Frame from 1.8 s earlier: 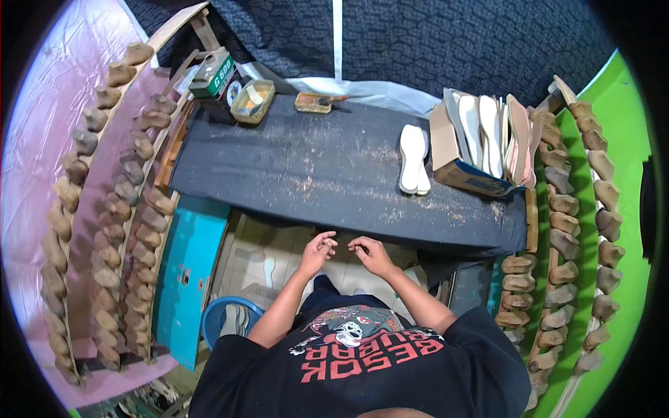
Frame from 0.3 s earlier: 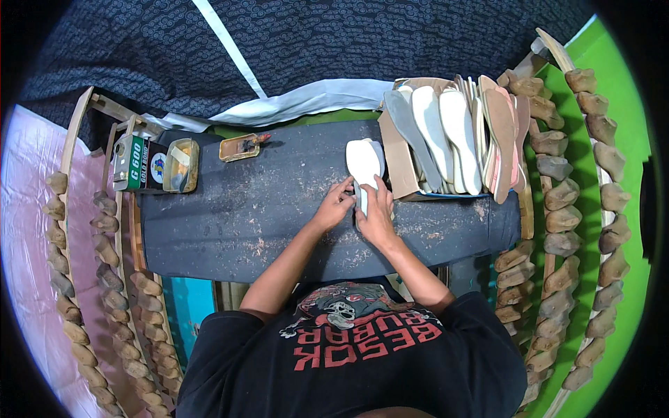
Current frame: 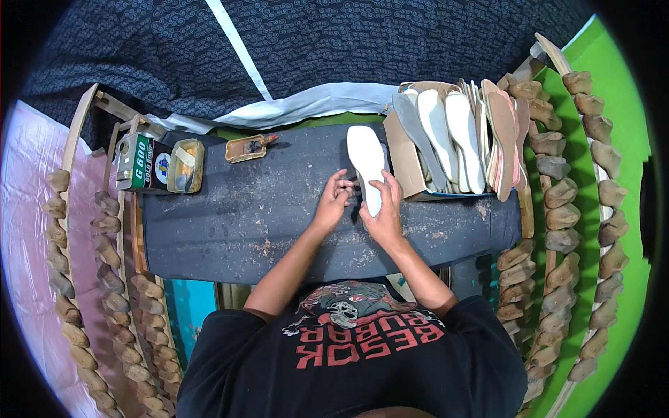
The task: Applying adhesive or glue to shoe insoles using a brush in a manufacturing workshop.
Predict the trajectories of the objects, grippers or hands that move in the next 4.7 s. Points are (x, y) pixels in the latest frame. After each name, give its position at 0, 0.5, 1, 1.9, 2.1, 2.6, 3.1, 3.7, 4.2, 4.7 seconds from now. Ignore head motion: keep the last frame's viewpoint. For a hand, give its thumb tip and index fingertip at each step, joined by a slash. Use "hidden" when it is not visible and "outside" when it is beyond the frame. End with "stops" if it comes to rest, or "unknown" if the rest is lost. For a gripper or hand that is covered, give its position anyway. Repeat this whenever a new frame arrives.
white and brown insole: (368, 167) (300, 198) (279, 214) (257, 226) (257, 225) (255, 218) (258, 199) (281, 194) (289, 195) (301, 201)
glue brush: (263, 141) (263, 141) (263, 141) (257, 141) (254, 140) (254, 128) (267, 172) (273, 215) (282, 209) (291, 207)
left hand: (349, 188)/(345, 171) (293, 189)/(312, 180) (260, 196)/(292, 192) (239, 218)/(265, 203) (239, 218)/(264, 202) (234, 208)/(261, 193) (237, 186)/(270, 176) (260, 178)/(297, 177) (264, 178)/(303, 178) (279, 176)/(318, 181)
right hand: (367, 206)/(375, 182) (315, 217)/(318, 204) (299, 189)/(308, 174) (266, 131)/(266, 131) (266, 129)/(265, 128) (278, 113)/(275, 113) (299, 151)/(296, 149) (296, 214)/(290, 201) (304, 211)/(296, 201) (312, 210)/(306, 201)

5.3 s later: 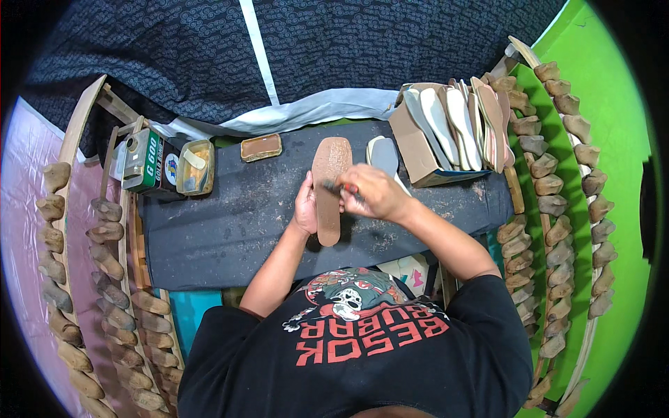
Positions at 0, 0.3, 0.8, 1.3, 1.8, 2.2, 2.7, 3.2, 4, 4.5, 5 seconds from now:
white and brown insole: (329, 193) (334, 184) (330, 187) (322, 188) (310, 197) (292, 207) (275, 205) (279, 171) (285, 159) (291, 156) (292, 153)
glue brush: (338, 185) (354, 138) (333, 148) (315, 149) (295, 174) (275, 127) (272, 127) (278, 150) (297, 191) (297, 166) (297, 167)
left hand: (307, 172)/(339, 174) (314, 169)/(346, 174) (310, 172)/(342, 175) (301, 172)/(333, 174) (287, 179)/(311, 174) (273, 200)/(297, 188) (253, 203)/(279, 191) (253, 164)/(280, 153) (265, 154)/(287, 144) (267, 154)/(290, 139) (271, 153)/(295, 139)
right hand: (344, 196)/(342, 184) (356, 145)/(359, 135) (339, 146)/(337, 135) (320, 145)/(318, 135) (298, 170)/(295, 161) (277, 119)/(280, 117) (275, 122)/(276, 116) (288, 148)/(282, 138) (309, 200)/(300, 193) (301, 167)/(299, 157) (304, 164)/(302, 154)

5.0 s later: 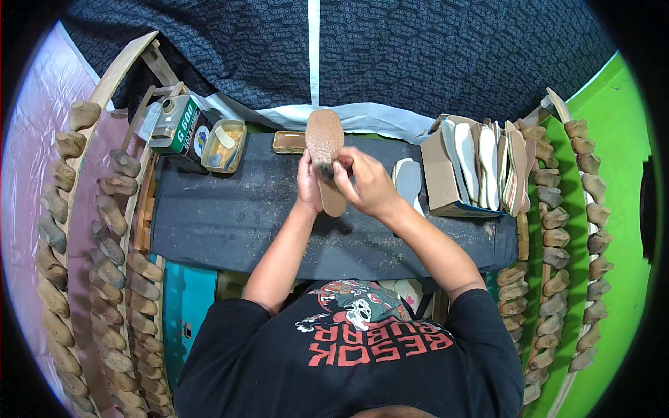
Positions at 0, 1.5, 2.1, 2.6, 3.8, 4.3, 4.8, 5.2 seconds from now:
white and brown insole: (325, 155) (335, 157) (337, 152) (338, 151) (343, 149) (343, 150) (354, 159) (355, 172)
glue brush: (332, 168) (360, 209) (361, 200) (355, 194) (378, 154) (376, 183) (362, 171) (371, 144)
left hand: (305, 149)/(331, 141) (312, 144)/(339, 144) (314, 136)/(341, 134) (319, 136)/(344, 134) (320, 135)/(348, 134) (320, 135)/(349, 136) (334, 147)/(362, 146) (340, 157)/(364, 159)
right hand: (339, 166)/(340, 156) (364, 203)/(363, 196) (365, 206)/(365, 199) (359, 204)/(358, 195) (379, 153)/(385, 146) (375, 184)/(379, 174) (362, 181)/(362, 169) (372, 153)/(378, 140)

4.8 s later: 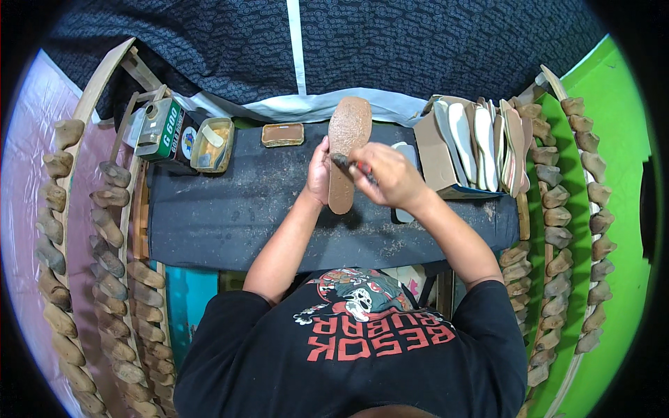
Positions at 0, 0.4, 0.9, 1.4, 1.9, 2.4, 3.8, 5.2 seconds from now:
white and brown insole: (345, 147) (347, 161) (340, 167) (330, 185) (278, 196) (270, 194) (317, 178) (255, 314)
glue brush: (351, 163) (358, 134) (385, 129) (380, 127) (314, 128) (303, 129) stops
left hand: (323, 137)/(352, 134) (330, 147)/(356, 147) (320, 153)/(346, 152) (308, 176)/(333, 171) (260, 192)/(279, 182) (253, 187)/(272, 180) (298, 178)/(306, 168) (230, 339)/(232, 320)
right hand: (354, 171)/(353, 159) (362, 141)/(367, 128) (390, 128)/(392, 118) (382, 128)/(380, 120) (328, 121)/(326, 123) (321, 124)/(321, 126) (337, 198)/(321, 196) (290, 307)/(276, 293)

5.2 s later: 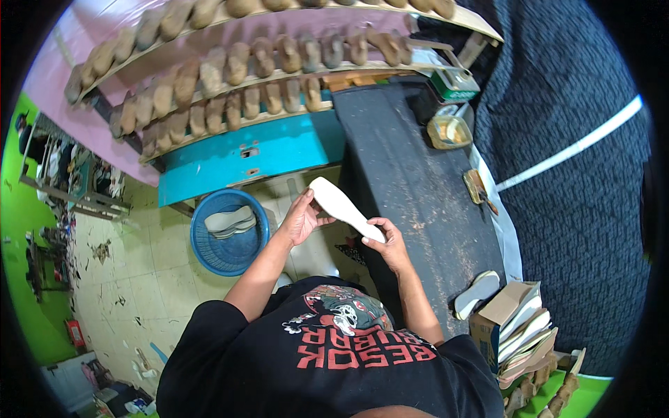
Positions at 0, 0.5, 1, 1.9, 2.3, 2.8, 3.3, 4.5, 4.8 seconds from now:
white and brown insole: (344, 209) (254, 207) (229, 227) (208, 234) (226, 226) (228, 221) stops
left hand: (310, 189)/(324, 187) (219, 204)/(237, 198) (203, 235)/(204, 225) (198, 242)/(199, 236) (221, 233)/(213, 231) (224, 231)/(214, 229) (232, 231)/(219, 217) (234, 237)/(227, 224) (223, 248)/(221, 237)
right hand: (363, 240)/(369, 223) (286, 231)/(287, 212) (268, 239)/(262, 221) (238, 240)/(235, 230) (252, 229)/(251, 222) (253, 224)/(251, 217) (257, 227)/(253, 218) (245, 235)/(247, 221) (252, 239)/(256, 236)

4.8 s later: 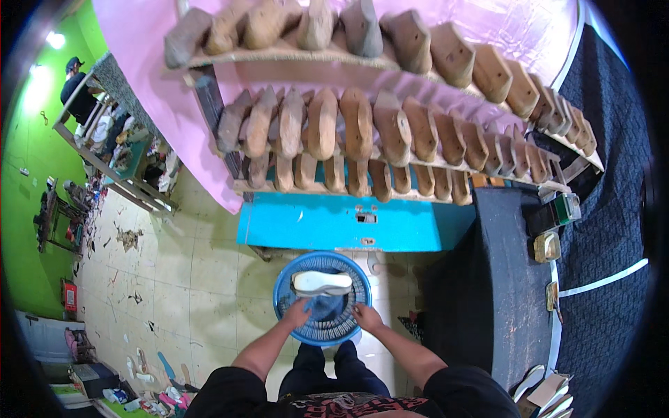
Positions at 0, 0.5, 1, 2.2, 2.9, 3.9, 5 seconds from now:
gray and tan insole: (530, 381) (530, 381) (530, 381) (530, 381) (530, 381) (528, 382) (525, 317)
left hand: (312, 309)/(311, 296) (307, 313)/(311, 305) (335, 303)/(342, 299) (466, 371)/(472, 367) (510, 356)/(513, 357) (514, 384)/(519, 375) (529, 311)/(522, 330)
right hand: (351, 311)/(354, 308) (353, 333)/(355, 326) (376, 361)/(379, 355) (478, 396)/(479, 392) (515, 386)/(517, 383) (507, 388)/(520, 387) (547, 322)/(542, 323)

